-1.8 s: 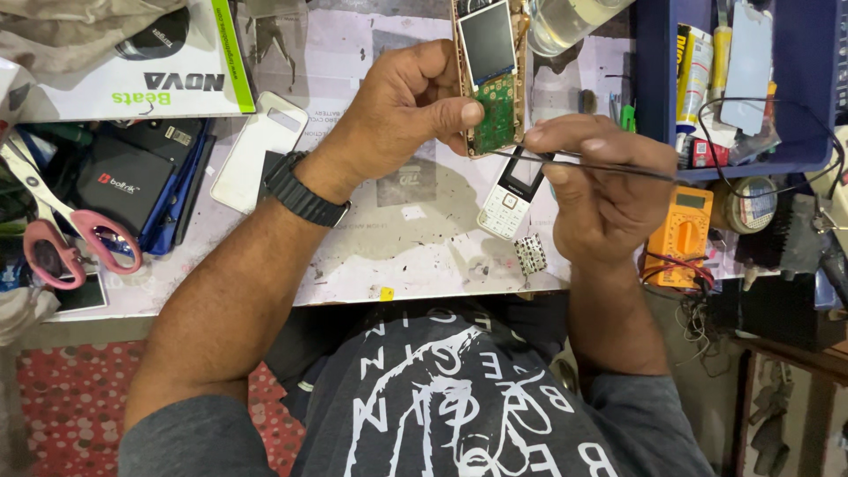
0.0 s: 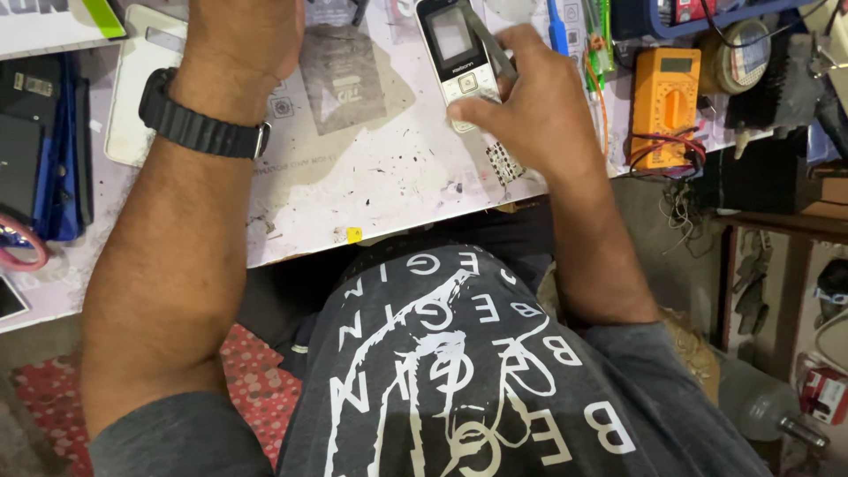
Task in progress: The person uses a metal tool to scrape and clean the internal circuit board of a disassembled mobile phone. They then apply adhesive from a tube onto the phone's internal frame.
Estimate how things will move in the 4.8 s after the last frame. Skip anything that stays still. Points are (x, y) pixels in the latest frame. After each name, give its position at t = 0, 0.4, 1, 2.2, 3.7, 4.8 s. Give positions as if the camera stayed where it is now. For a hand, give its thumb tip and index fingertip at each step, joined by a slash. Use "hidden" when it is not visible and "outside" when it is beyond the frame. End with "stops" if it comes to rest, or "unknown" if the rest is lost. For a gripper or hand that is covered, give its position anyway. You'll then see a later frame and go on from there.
metal tweezers: (490, 46) outside outside (538, 47) (432, 84) (501, 148)
white phone front cover with keypad: (458, 62) (506, 18) (534, 4) (483, 59) (457, 77) (457, 77)
right hand: (460, 108)/(501, 49) (537, 46)/(522, 45) (570, 38)/(549, 40) (498, 86)/(504, 79) (422, 41)/(419, 26) (461, 109)/(468, 93)

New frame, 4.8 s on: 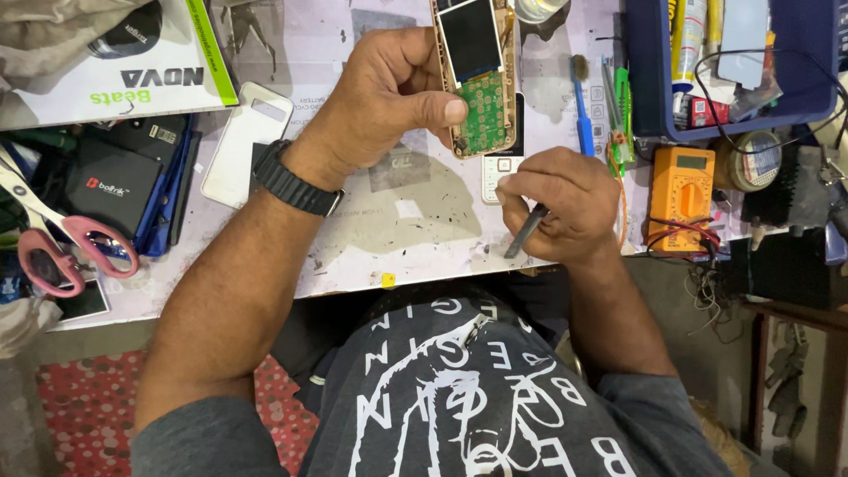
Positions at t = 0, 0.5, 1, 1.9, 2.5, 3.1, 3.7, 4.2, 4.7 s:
metal tweezers: (533, 223) (527, 224) (525, 223) (523, 218) (523, 218) (525, 195) (521, 188) (563, 143) (579, 103)
right hand: (501, 188)/(509, 178) (498, 190)/(505, 181) (496, 189)/(501, 181) (493, 187)/(497, 178) (494, 187)/(497, 178) (486, 165)/(505, 154) (480, 164)/(502, 150) (499, 144)/(531, 110) (504, 135)/(523, 104)

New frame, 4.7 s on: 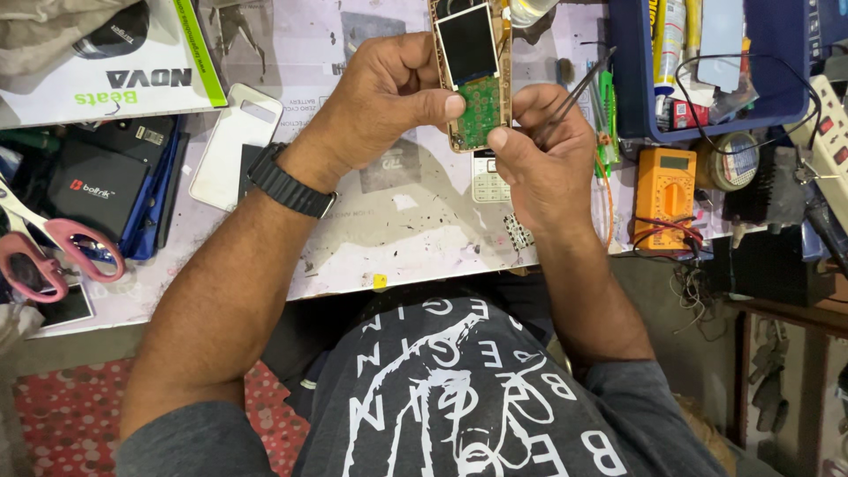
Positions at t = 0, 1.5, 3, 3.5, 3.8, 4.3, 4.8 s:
opened phone with gold frame, screen and green circuit board: (472, 69) (469, 63) (478, 76) (484, 75) (488, 79) (490, 80) (477, 81)
metal tweezers: (570, 101) (496, 155) (560, 78) (566, 77) (563, 81) (557, 79) (546, 75)
left hand: (458, 107)/(474, 74) (465, 100)/(453, 88) (473, 112)/(484, 73) (481, 115)/(496, 63) (482, 116)/(496, 68) (486, 117)/(496, 66) (475, 115)/(487, 79)
right hand: (498, 132)/(515, 102) (472, 134)/(482, 129) (492, 119)/(507, 71) (499, 119)/(506, 79) (501, 124)/(503, 89) (503, 115)/(501, 83) (506, 101)/(503, 94)

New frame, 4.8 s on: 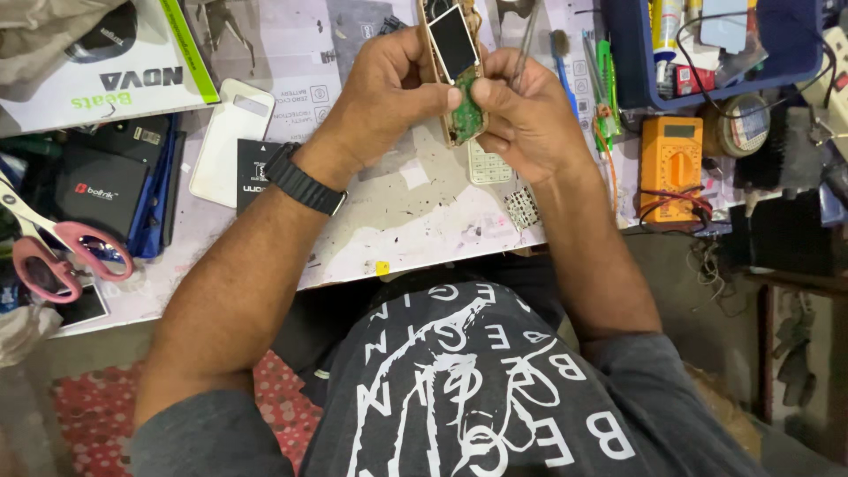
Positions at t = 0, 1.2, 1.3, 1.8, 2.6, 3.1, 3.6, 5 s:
opened phone with gold frame, screen and green circuit board: (454, 64) (431, 50) (430, 48) (421, 52) (416, 63) (414, 64) (407, 65) (425, 63)
metal tweezers: (523, 53) (522, 92) (526, 84) (521, 79) (511, 71) (503, 76) (483, 83) (518, 120)
left hand: (454, 97)/(464, 61) (443, 71)/(449, 37) (442, 74)/(449, 38) (437, 81)/(439, 50) (441, 78)/(435, 43) (439, 81)/(435, 54) (439, 83)/(438, 52) (424, 88)/(433, 43)
right hand: (484, 81)/(483, 75) (470, 107)/(470, 101) (474, 107)/(473, 105) (474, 107)/(469, 104) (470, 107)/(466, 101) (459, 103)/(457, 96) (418, 91)/(421, 77) (474, 136)/(482, 96)

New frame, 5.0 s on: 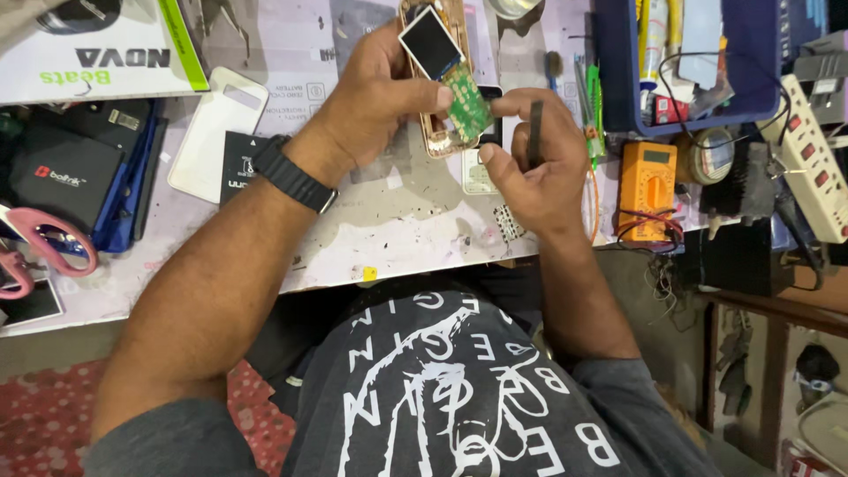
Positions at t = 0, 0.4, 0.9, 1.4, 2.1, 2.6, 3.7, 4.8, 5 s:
opened phone with gold frame, screen and green circuit board: (445, 72) (454, 77) (462, 77) (467, 75) (477, 72) (480, 81) (470, 76) (480, 91) (477, 93)
metal tweezers: (534, 135) (547, 130) (548, 126) (540, 135) (548, 136) (544, 162) (557, 106) (534, 92) (533, 94)
left hand: (442, 97)/(453, 52) (449, 108)/(454, 49) (462, 111)/(463, 52) (462, 101)/(455, 62) (459, 86)/(476, 49) (455, 96)/(476, 70) (461, 90)/(463, 61) (466, 106)/(478, 64) (467, 102)/(479, 65)
right hand: (488, 147)/(500, 109) (485, 148)/(499, 109) (489, 136)/(504, 106) (486, 148)/(501, 111) (486, 138)/(514, 86) (488, 153)/(519, 105) (500, 129)/(509, 93) (486, 140)/(488, 66) (483, 138)/(490, 63)

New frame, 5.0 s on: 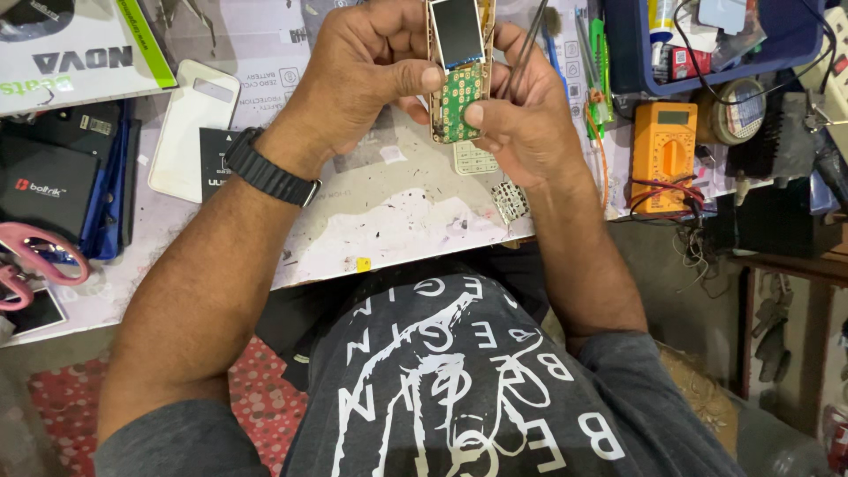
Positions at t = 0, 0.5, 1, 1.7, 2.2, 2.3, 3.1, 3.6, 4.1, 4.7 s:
opened phone with gold frame, screen and green circuit board: (458, 60) (460, 52) (458, 43) (452, 40) (453, 43) (453, 45) (469, 65) (461, 44) (465, 47) (464, 53)
metal tweezers: (523, 56) (526, 55) (528, 54) (527, 51) (527, 51) (528, 49) (529, 62) (511, 59) (541, 53) (541, 62)
left hand: (444, 71)/(458, 26) (451, 91)/(461, 26) (451, 86)/(457, 24) (445, 82)/(447, 48) (445, 82)/(444, 57) (445, 86)/(453, 49) (454, 100)/(459, 68) (454, 79)/(457, 53) (446, 97)/(462, 48) (443, 108)/(463, 51)
right hand: (468, 110)/(475, 23) (469, 104)/(476, 25) (469, 106)/(468, 71) (463, 109)/(466, 65) (463, 107)/(466, 71) (472, 100)/(470, 76) (479, 97)/(480, 100) (469, 100)/(470, 76) (478, 106)/(475, 65) (473, 113)/(475, 64)

